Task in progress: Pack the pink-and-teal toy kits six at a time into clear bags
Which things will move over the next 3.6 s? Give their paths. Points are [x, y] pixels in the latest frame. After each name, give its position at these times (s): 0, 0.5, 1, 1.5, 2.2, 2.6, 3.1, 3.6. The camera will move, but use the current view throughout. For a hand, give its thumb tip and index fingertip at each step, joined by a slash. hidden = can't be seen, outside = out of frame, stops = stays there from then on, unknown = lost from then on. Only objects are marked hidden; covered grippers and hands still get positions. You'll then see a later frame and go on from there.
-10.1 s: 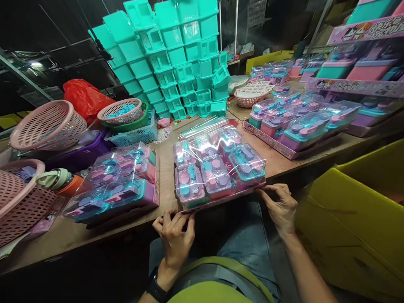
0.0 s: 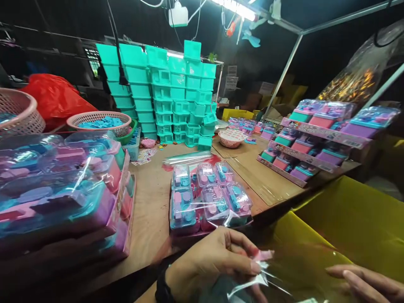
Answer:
clear plastic bag: [290, 276] [278, 279] [235, 254] [218, 263] [217, 249] [226, 256] [219, 261] [218, 260]
left hand: [272, 276]/[261, 263] [256, 260]/[248, 247] [229, 220]/[226, 236] [226, 232]/[229, 229] [219, 230]/[220, 250] [221, 227]/[224, 247] [220, 224]/[225, 241] [220, 224]/[226, 238]

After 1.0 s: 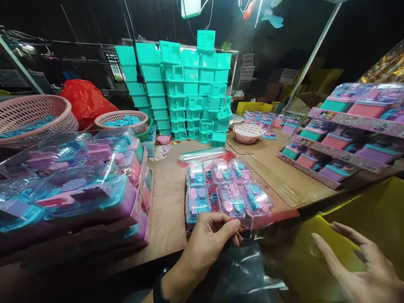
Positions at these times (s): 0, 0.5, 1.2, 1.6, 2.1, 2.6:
clear plastic bag: [256, 257] [237, 264] [235, 249] [245, 257] [237, 261] [237, 260]
left hand: [248, 220]/[245, 236] [246, 233]/[248, 229] [237, 229]/[238, 250] [239, 227]/[243, 247] [238, 223]/[243, 242] [238, 223]/[245, 239]
right hand: [315, 235]/[327, 225] [242, 227]/[242, 213] [244, 227]/[240, 230] [261, 220]/[260, 220] [240, 229]/[238, 225] [246, 225]/[242, 226]

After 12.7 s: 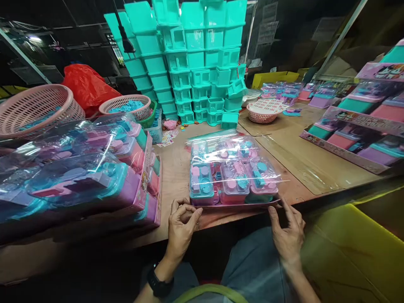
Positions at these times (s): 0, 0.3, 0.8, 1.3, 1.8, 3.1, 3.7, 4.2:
left hand: [199, 208]/[197, 214] [204, 213]/[198, 207] [207, 222]/[209, 239] [206, 225]/[207, 246] [206, 223]/[206, 242] [203, 224]/[201, 242] [204, 222]/[200, 238] [203, 220]/[201, 236]
right hand: [271, 208]/[276, 198] [261, 218]/[266, 210] [213, 235]/[209, 226] [208, 238]/[206, 240] [211, 238]/[210, 229] [320, 287]/outside [298, 208]/[284, 213] [277, 207]/[274, 202]

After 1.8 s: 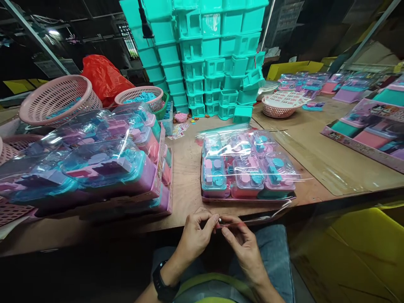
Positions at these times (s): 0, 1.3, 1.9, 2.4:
left hand: [218, 214]/[217, 232] [215, 215]/[212, 232] [215, 213]/[211, 228] [215, 211]/[212, 226]
right hand: [223, 229]/[221, 220] [331, 288]/outside [317, 207]/[300, 212] [294, 204]/[290, 199]

